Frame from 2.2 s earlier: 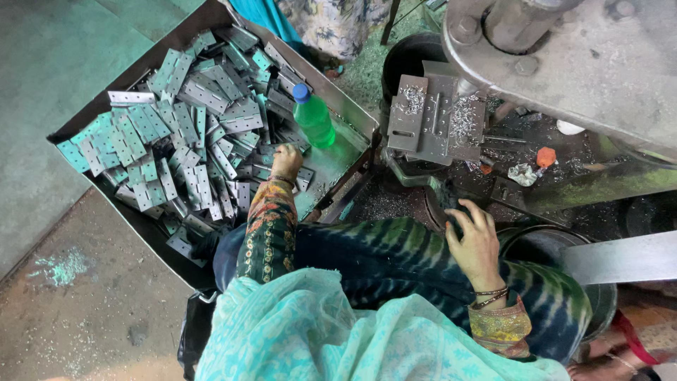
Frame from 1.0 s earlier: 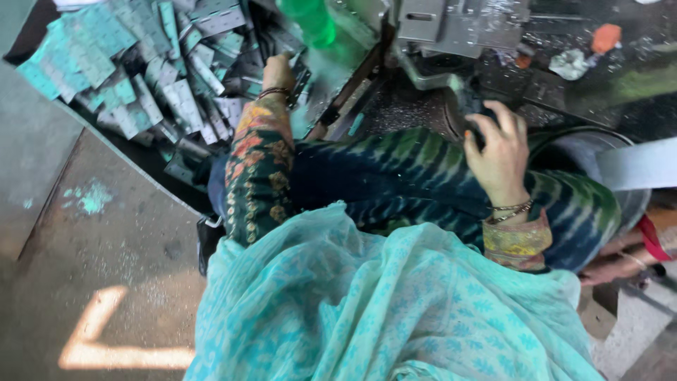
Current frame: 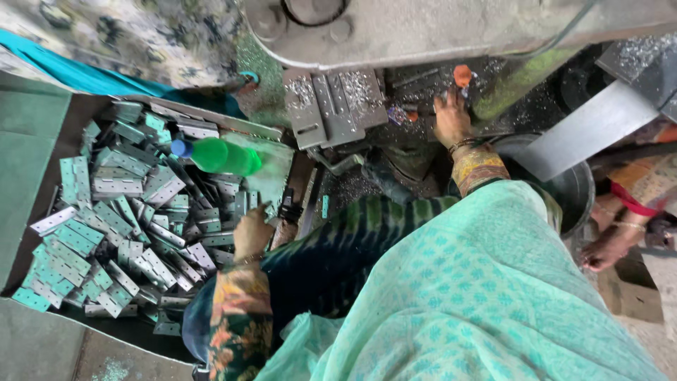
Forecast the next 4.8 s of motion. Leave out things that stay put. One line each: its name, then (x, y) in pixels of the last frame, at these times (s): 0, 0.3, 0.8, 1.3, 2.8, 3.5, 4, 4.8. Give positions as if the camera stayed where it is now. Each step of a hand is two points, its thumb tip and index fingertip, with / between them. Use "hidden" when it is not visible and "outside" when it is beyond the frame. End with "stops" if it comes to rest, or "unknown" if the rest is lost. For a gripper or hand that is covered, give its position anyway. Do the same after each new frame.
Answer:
crumpled paper packet: (437, 117) (437, 116) (439, 114) (329, 212) (283, 228) (331, 222) (358, 239) (368, 232)
left hand: (269, 217)/(269, 203) (296, 234)/(292, 220) (301, 225)/(290, 211) (299, 204)/(293, 168) (292, 224)/(270, 192) (324, 226)/(308, 191) (354, 240)/(352, 202) (357, 236)/(351, 210)
right hand: (439, 122)/(437, 99) (436, 102)/(435, 90) (445, 119)/(445, 101) (359, 209)/(347, 195) (312, 219)/(291, 206) (362, 213)/(353, 194) (377, 230)/(355, 218) (394, 207)/(395, 202)

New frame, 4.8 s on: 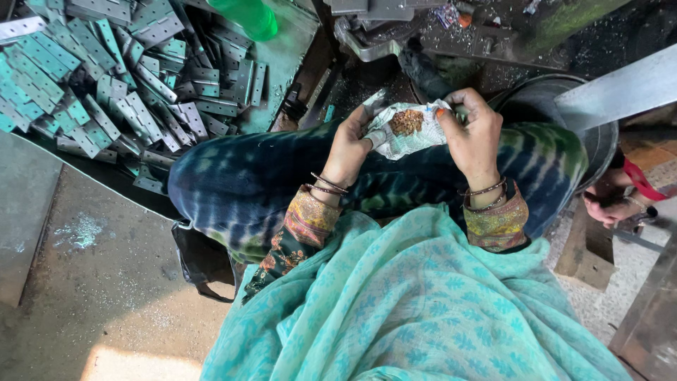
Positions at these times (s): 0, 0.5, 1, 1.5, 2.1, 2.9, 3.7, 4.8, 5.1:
crumpled paper packet: (407, 128) (404, 121) (399, 132) (396, 124) (416, 121) (425, 125) (426, 130) (209, 232) hidden
black bag with handles: (203, 259) (203, 259) (203, 259) (203, 259) (203, 259) (203, 259) (203, 259) (203, 233) (221, 216)
left hand: (385, 138)/(385, 107) (371, 134)/(374, 97) (387, 148)/(395, 110) (384, 143)/(379, 97) (408, 140)/(396, 105) (416, 153)/(405, 116) (400, 150)/(385, 117) (206, 243)/(193, 238) (224, 207)/(208, 205)
right hand: (440, 108)/(443, 103) (442, 131)/(427, 114) (412, 148)/(416, 132) (405, 141)/(411, 107) (419, 132)/(418, 105) (444, 120)/(432, 121) (432, 122)/(430, 130) (263, 126)/(251, 98) (272, 131)/(260, 102)

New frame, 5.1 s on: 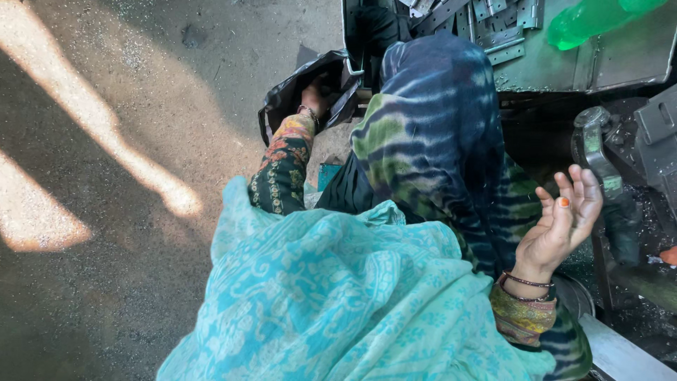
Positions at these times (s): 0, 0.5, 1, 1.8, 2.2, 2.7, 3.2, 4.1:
small shiny metal piece: hidden hidden outside (636, 313) (599, 305) (626, 295) (656, 284) (656, 284)
steel hinge: (505, 50) (505, 50) (505, 50) (505, 50) (505, 50) (505, 50) (480, 85) (601, 182)
bent machine lever with black wrapped grip: (622, 228) (622, 228) (622, 228) (622, 228) (622, 228) (622, 228) (622, 228) (583, 241)
black bag with handles: (311, 95) (316, 92) (317, 139) (333, 139) stops
left hand: (325, 95)/(317, 75) (323, 107)/(320, 80) (358, 123)/(350, 98) (536, 218)/(555, 188) (577, 245)/(606, 229) (501, 97)/(517, 74) (473, 81)/(482, 73) (601, 176)/(635, 148)
right hand: (562, 197)/(588, 173) (566, 209)/(591, 190) (660, 214)/outside (647, 331)/outside (605, 312)/(603, 309) (613, 263)/(610, 261) (625, 286)/(640, 279) (590, 256)/(612, 249)

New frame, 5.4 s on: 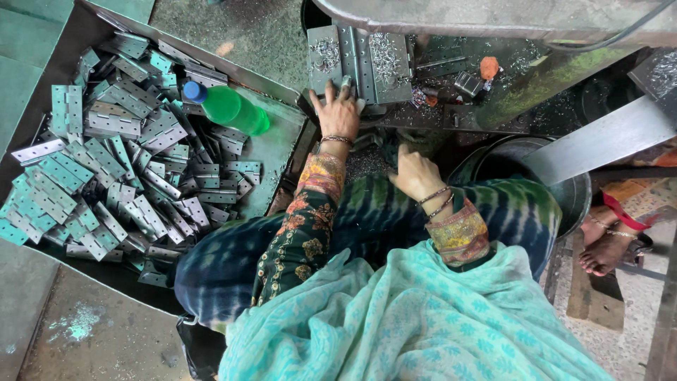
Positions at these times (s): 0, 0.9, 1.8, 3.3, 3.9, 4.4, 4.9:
steel hinge: (357, 72) (349, 56) (350, 50) (380, 114) (358, 90) (358, 78) (359, 70)
bent machine lever with black wrapped grip: (389, 151) (393, 179) (390, 172) hidden hidden (397, 185) (399, 182)
left hand: (357, 103)/(350, 99) (344, 93)/(346, 76) (343, 71)/(342, 60) (356, 120)/(354, 116) (360, 119)/(354, 101) (363, 108)/(356, 102) (355, 98)/(356, 85)
right hand: (391, 176)/(406, 153) (389, 194)/(404, 166) (388, 185)/(402, 160) (399, 131)/(411, 104) (377, 123)/(366, 99) (394, 200)/(406, 168) (393, 196)/(408, 167)

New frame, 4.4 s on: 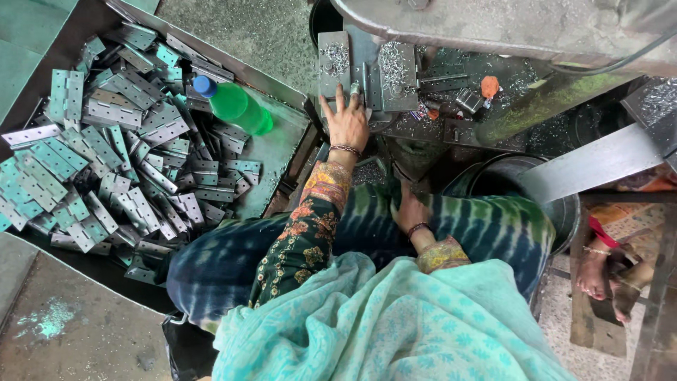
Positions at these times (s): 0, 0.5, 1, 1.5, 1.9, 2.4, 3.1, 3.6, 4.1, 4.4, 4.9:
steel hinge: (365, 85) (367, 77) (366, 76) (367, 65) (366, 53) stops
steel hinge: (245, 171) (245, 171) (245, 171) (245, 171) (245, 171) (245, 171) (245, 171) (245, 171) (245, 171) (270, 165) (335, 111)
bent machine lever with black wrapped grip: (395, 190) (396, 188) (395, 193) (398, 194) (400, 183) (398, 185) (397, 180) (395, 179) (398, 174) (397, 175) (394, 182)
left hand: (368, 113)/(362, 107) (361, 104)/(362, 92) (362, 103)/(364, 91) (360, 92)/(362, 77) (362, 78)/(363, 68) (359, 102)/(357, 89) (276, 168)/(259, 161) (272, 163)/(260, 152) (254, 159)/(242, 154) (257, 159)/(252, 146) (322, 135)/(329, 118)

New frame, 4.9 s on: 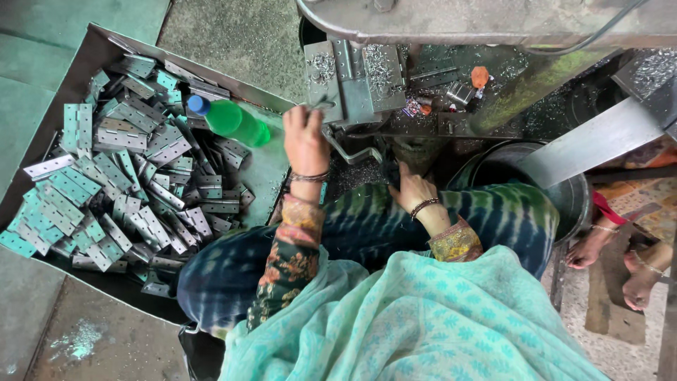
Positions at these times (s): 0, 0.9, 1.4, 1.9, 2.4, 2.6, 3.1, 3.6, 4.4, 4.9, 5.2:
steel hinge: (317, 107) (351, 85) (351, 71) (346, 67) (344, 68) (342, 63) (342, 65) (333, 63) (336, 50) (357, 81) (379, 114)
left hand: (314, 133)/(319, 116) (362, 119)/(361, 110) (365, 108)/(364, 97) (357, 100)/(356, 96) (356, 101)/(356, 92) (356, 102)/(358, 84) (352, 87)/(352, 76) (353, 93)/(352, 83) (350, 82)/(349, 75) (362, 109)/(350, 99) (356, 132)/(357, 118)

